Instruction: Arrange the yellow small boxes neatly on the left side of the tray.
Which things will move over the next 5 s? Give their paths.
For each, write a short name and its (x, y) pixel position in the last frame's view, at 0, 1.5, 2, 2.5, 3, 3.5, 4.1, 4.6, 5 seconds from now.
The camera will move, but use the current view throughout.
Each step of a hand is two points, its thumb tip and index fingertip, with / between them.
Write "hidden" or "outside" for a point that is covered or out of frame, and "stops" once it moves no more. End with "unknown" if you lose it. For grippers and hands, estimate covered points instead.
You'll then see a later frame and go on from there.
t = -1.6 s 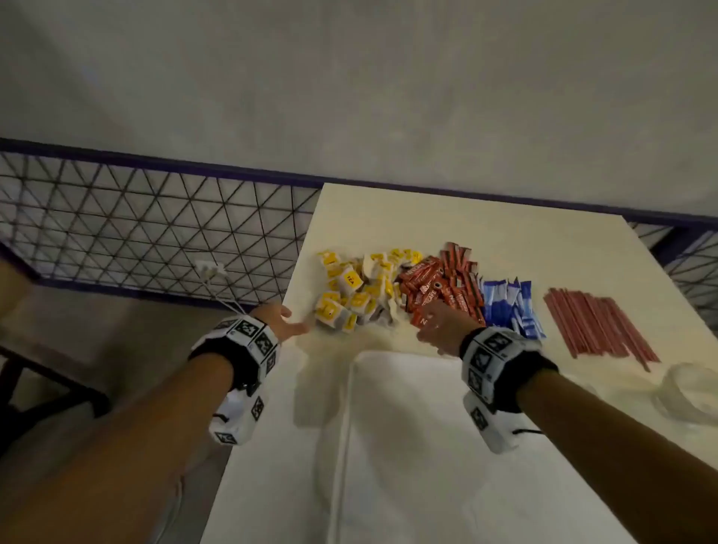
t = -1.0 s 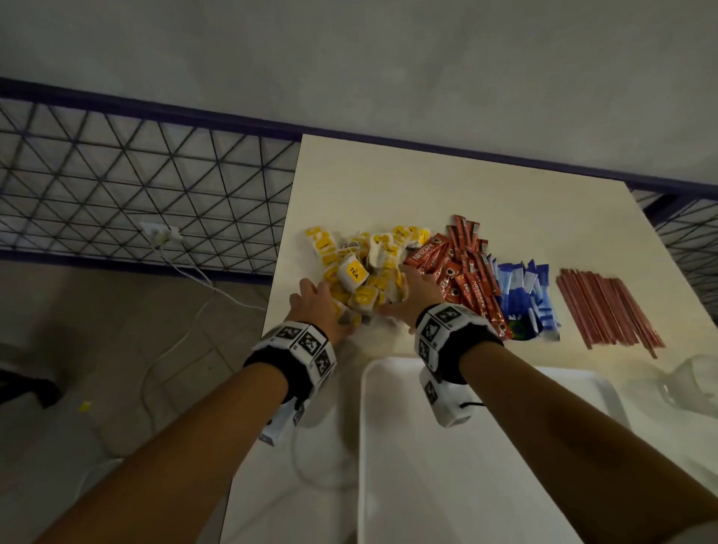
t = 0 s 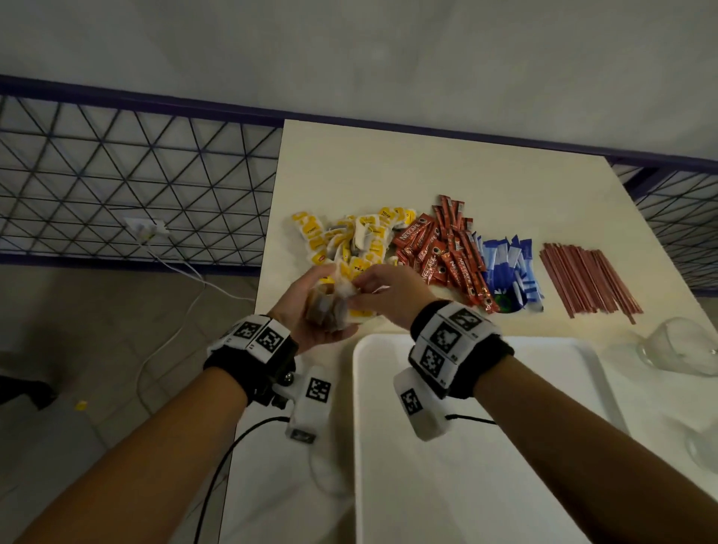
yellow-label tea packet: hidden (403, 370) (373, 353) (369, 342) (370, 339) stops
yellow-label tea packet: hidden (344, 348) (321, 345) (322, 332) (320, 335) (324, 338) (381, 345) (383, 359) (375, 361)
bunch of yellow tea packets: (330, 306) (340, 380) (311, 374) (308, 358) (305, 361) (311, 365) (362, 370) (315, 395) (309, 383)
left hand: (339, 267)/(355, 290) (357, 342)/(375, 356) (332, 337)/(346, 348) (333, 331)/(330, 337) (331, 334)/(324, 341) (334, 336)/(327, 344) (391, 352)/(387, 343) (348, 377)/(351, 371) (344, 368)/(345, 359)
right hand: (345, 300)/(349, 285) (393, 353)/(405, 356) (370, 334)/(372, 332) (368, 326)/(369, 327) (375, 336)/(388, 325) (368, 361)/(384, 352) (385, 337)/(383, 334) (380, 352)/(387, 352) (374, 358)/(384, 360)

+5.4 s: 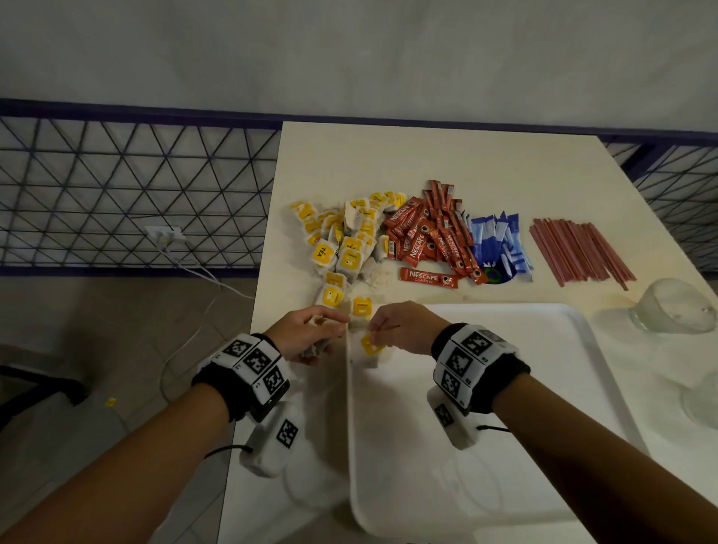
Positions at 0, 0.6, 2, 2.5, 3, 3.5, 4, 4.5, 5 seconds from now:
yellow-label tea packet: (370, 345) (360, 318) hidden hidden hidden hidden (362, 315) stops
yellow-label tea packet: hidden hidden (366, 315) (362, 311) (362, 328) (363, 336) (365, 351) (360, 332) (357, 329)
bunch of yellow tea packets: (316, 340) (324, 325) (343, 332) (342, 334) (329, 348) (331, 354) hidden hidden hidden
left hand: (348, 325)/(350, 318) (347, 326)/(344, 321) (360, 286)/(374, 305) (375, 311)/(375, 298) (358, 313)/(361, 321) (355, 329)/(359, 331) (361, 359)/(358, 375) (354, 335)/(340, 328) (364, 339)/(342, 323)
right hand: (369, 336)/(368, 332) (361, 313)/(365, 308) (368, 306)/(378, 306) (361, 290)/(375, 296) (361, 319)/(365, 316) (367, 326)/(370, 320) (366, 345)/(367, 339) (360, 324)/(365, 320) (363, 317)/(364, 312)

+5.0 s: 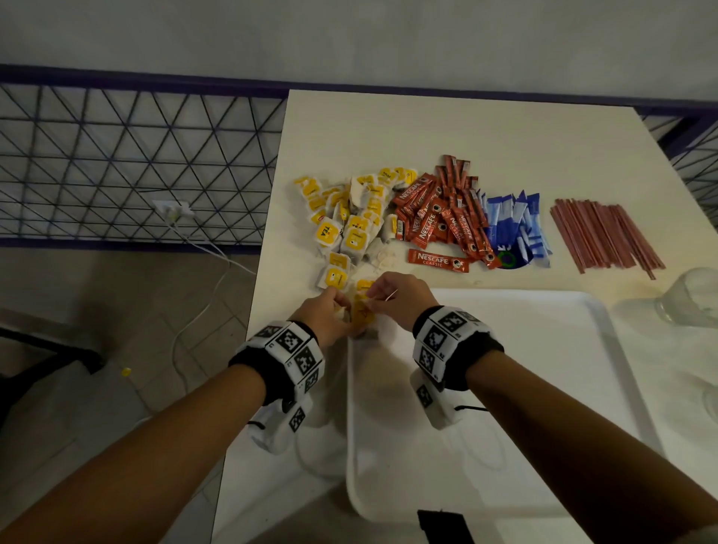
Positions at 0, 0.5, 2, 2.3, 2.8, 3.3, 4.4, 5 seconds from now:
yellow-label tea packet: hidden hidden (391, 330) (388, 336) (387, 347) (365, 334) (365, 323) hidden
left hand: (367, 323)/(345, 305) (361, 314)/(345, 303) (403, 341)/(397, 323) (385, 329)/(385, 336) (381, 349)/(381, 360) (360, 344)/(352, 339) (368, 324)/(347, 322) (349, 262)/(376, 298)
right hand: (366, 300)/(368, 295) (378, 294)/(376, 290) (386, 305)/(393, 303) (389, 314)/(394, 317) (385, 338)/(399, 334) (370, 326)/(372, 323) (376, 314)/(380, 306) (353, 308)/(361, 307)

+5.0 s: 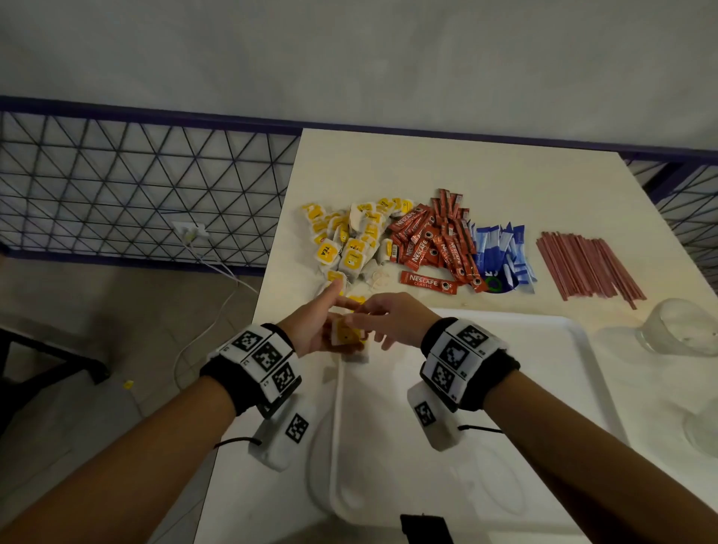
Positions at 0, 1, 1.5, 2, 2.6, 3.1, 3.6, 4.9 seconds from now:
yellow-label tea packet: (346, 331) (365, 353) (358, 366) (354, 346) stops
bunch of yellow tea packets: (335, 279) (335, 279) (335, 279) (335, 279) (335, 279) (332, 292) (322, 298) (304, 282)
left hand: (342, 276)/(365, 310) (360, 359)/(352, 365) (341, 366)/(337, 360) (359, 362)/(342, 353) (351, 341)/(334, 345) (322, 295)/(312, 281) (332, 298)/(322, 289) (307, 267)/(311, 264)
right hand: (343, 317)/(352, 318) (362, 345)/(369, 340) (358, 355)/(361, 353) (355, 335)/(359, 332) (373, 326)/(376, 319) (337, 280)/(372, 246) (344, 269)/(355, 252) (348, 261)/(359, 254)

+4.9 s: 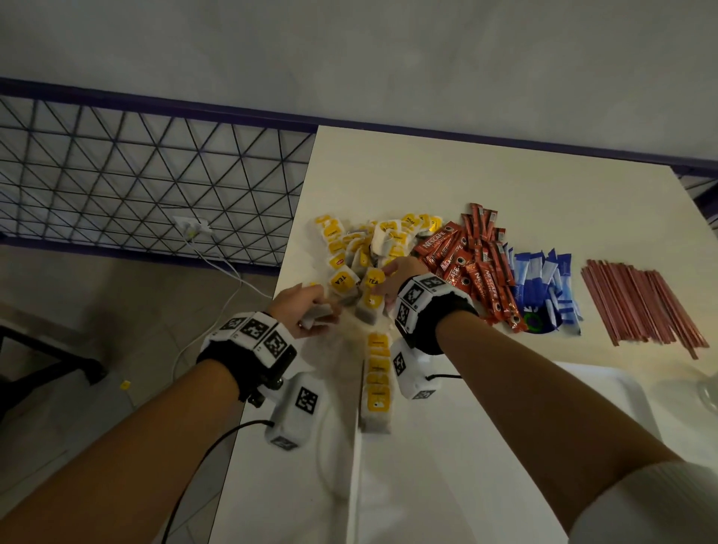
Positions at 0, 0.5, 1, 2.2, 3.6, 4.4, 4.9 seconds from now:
yellow-label tea packet: (370, 304) (370, 317) (394, 359) (382, 414) (375, 404) (376, 427) (376, 427)
yellow-label tea packet: (374, 279) (366, 290) (389, 335) hidden hidden (370, 408) (375, 461)
bunch of yellow tea packets: (317, 314) (319, 319) (367, 366) (346, 412) (327, 416) (337, 421) hidden
left hand: (322, 298)/(327, 293) (330, 292)/(335, 298) (386, 322)/(389, 330) (373, 417)/(364, 427) (354, 423)/(347, 417) (359, 380)/(358, 394) (348, 422)/(356, 447)
right hand: (369, 290)/(381, 279) (368, 302)/(380, 299) (387, 343)/(387, 317) (385, 397)/(385, 399) (373, 405)/(377, 390) (367, 384)/(381, 397) (373, 421)/(379, 426)

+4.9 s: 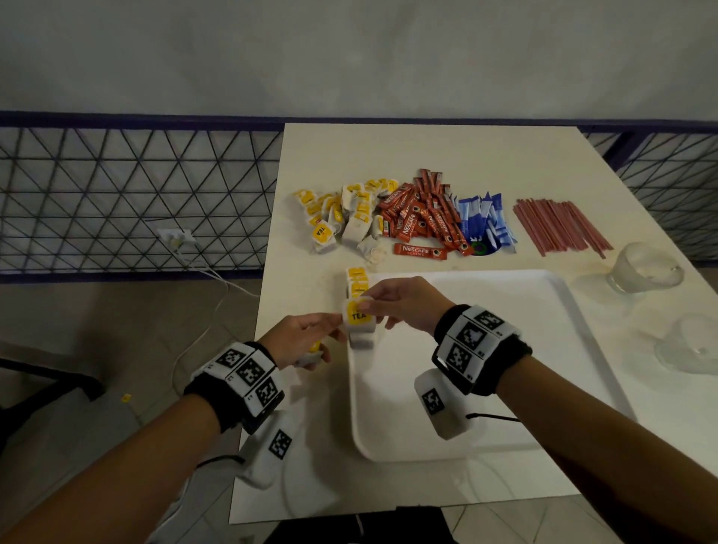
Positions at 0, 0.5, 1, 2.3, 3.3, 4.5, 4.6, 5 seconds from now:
yellow-label tea packet: (359, 315) (368, 339) (376, 348) (367, 331) stops
yellow-label tea packet: (312, 351) (304, 348) (296, 345) hidden (336, 309) (352, 344) (357, 334) (367, 313)
left hand: (338, 314)/(347, 329) (353, 350)/(356, 364) (320, 351)/(321, 352) (377, 348)/(343, 331) (342, 256)/(360, 279) (349, 346)/(341, 340) (350, 339)/(343, 333) (365, 309)/(358, 308)
right hand: (357, 304)/(361, 305) (367, 319)/(369, 316) (375, 327)/(378, 326) (362, 320)/(368, 317) (335, 292)/(339, 292) (372, 305)/(379, 306) (371, 305)/(377, 307) (375, 322)/(362, 319)

